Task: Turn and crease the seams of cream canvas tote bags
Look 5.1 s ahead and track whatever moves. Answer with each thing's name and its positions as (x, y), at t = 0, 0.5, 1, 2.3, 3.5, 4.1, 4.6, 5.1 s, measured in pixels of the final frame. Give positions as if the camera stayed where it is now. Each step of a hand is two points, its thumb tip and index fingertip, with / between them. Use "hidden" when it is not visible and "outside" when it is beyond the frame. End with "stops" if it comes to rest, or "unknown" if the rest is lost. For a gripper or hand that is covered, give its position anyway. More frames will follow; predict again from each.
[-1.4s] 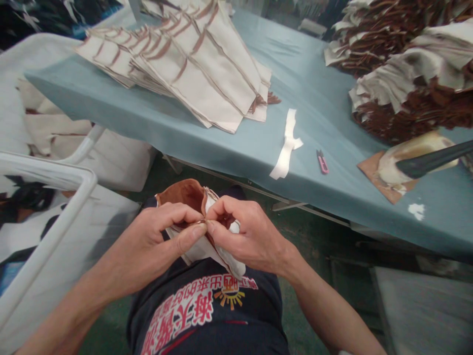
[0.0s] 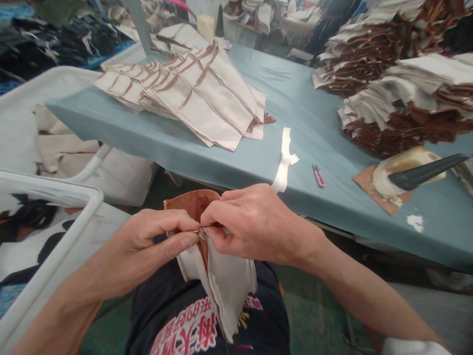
cream canvas bag with brown lining: (219, 268) (216, 271) (215, 268) (210, 269) (232, 263) (213, 262) (208, 268) (210, 267)
left hand: (197, 231)/(197, 251) (196, 232)/(193, 251) (197, 228)/(188, 250) (204, 226)/(188, 253) (210, 229)/(215, 239) (194, 225)/(198, 236) (179, 247)/(195, 249) unknown
right hand: (208, 219)/(212, 231) (207, 231)/(216, 239) (209, 233)/(214, 237) (205, 228)/(210, 233) (221, 227)/(225, 228) (205, 233)/(214, 237) (202, 237)/(208, 240) (196, 243)/(205, 243)

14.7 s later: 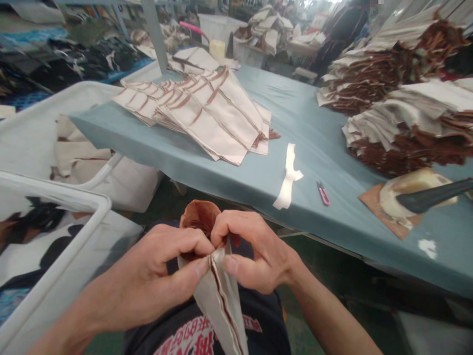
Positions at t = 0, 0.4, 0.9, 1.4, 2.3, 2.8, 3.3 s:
cream canvas bag with brown lining: (217, 290) (219, 300) (215, 285) (215, 290) (212, 291) (205, 294) (202, 291)
left hand: (209, 251)/(205, 280) (205, 252)/(207, 281) (205, 244)/(202, 274) (206, 252)/(200, 275) (196, 249)/(202, 269) (194, 246)/(194, 269) (198, 258)/(196, 279)
right hand: (217, 264)/(222, 259) (209, 273)/(224, 259) (209, 260)/(221, 255) (206, 261)/(219, 261) (213, 245)/(214, 259) (208, 248)/(209, 256) (202, 258)/(208, 257)

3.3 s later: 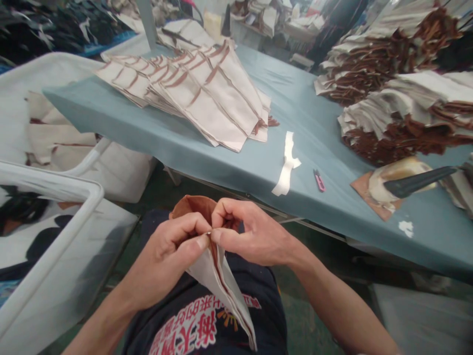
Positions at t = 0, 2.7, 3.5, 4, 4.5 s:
cream canvas bag with brown lining: (213, 268) (267, 218) (275, 209) stops
white tape strip: (286, 165) (286, 165) (288, 162) (295, 157) (293, 158)
left hand: (207, 238)/(206, 258) (269, 214)/(267, 225) (271, 197)/(265, 206) (277, 184)/(269, 193) (283, 186)/(275, 191)
right hand: (210, 238)/(217, 237) (281, 193)/(287, 180) (273, 191)/(277, 180) (294, 180)/(283, 185) (290, 192)/(283, 180)

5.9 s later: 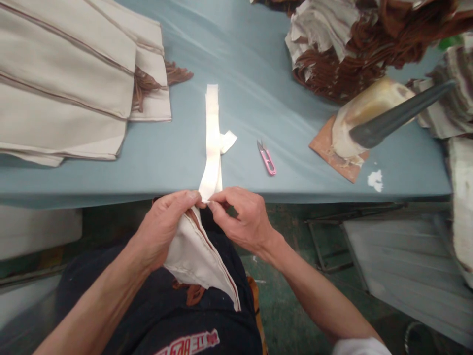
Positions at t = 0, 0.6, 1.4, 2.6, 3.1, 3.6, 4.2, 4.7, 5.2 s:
cream canvas bag with brown lining: (194, 254) (199, 257) (192, 259) (161, 218) (189, 244) (138, 324) outside outside outside
white tape strip: (213, 148) (213, 148) (215, 139) hidden (169, 50) hidden hidden hidden outside
left hand: (201, 196)/(198, 209) (210, 203)/(202, 219) (206, 192)/(211, 184) (200, 204)/(215, 198) (196, 193)/(209, 182) unknown
right hand: (212, 201)/(207, 211) (215, 201)/(215, 210) (239, 150)/(241, 160) unknown

